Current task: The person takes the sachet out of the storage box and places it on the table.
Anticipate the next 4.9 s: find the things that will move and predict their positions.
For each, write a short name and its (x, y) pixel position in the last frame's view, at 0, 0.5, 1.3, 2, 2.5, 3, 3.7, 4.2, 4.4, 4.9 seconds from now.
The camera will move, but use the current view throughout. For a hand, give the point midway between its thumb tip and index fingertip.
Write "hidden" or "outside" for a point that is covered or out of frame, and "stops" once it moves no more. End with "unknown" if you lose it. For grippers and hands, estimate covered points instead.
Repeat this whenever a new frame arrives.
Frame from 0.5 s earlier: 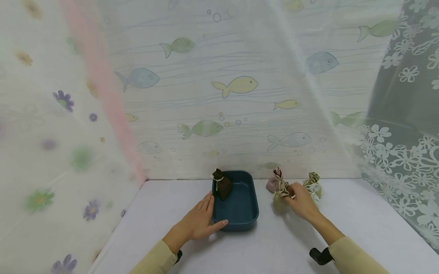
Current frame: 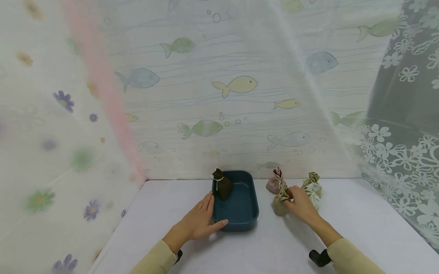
dark brown drawstring sachet: (222, 185) (222, 185) (222, 185) (222, 185) (222, 185) (222, 185) (222, 188) (222, 187) (223, 182) (244, 178)
right hand: (283, 199) (283, 197) (282, 194) (250, 181) (233, 174) (229, 174) (221, 183) (221, 183) (223, 176) (245, 173)

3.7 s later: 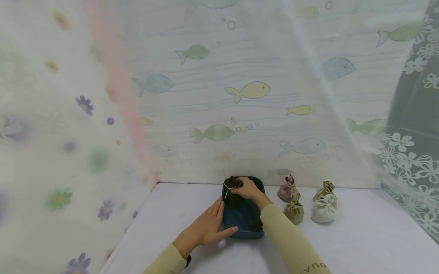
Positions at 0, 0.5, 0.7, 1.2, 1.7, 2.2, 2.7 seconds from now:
dark brown drawstring sachet: (233, 193) (233, 192) (233, 187) (255, 183) (288, 194) (310, 208) (315, 229)
right hand: (231, 187) (232, 188) (233, 181) (256, 179) (290, 189) (313, 204) (315, 223)

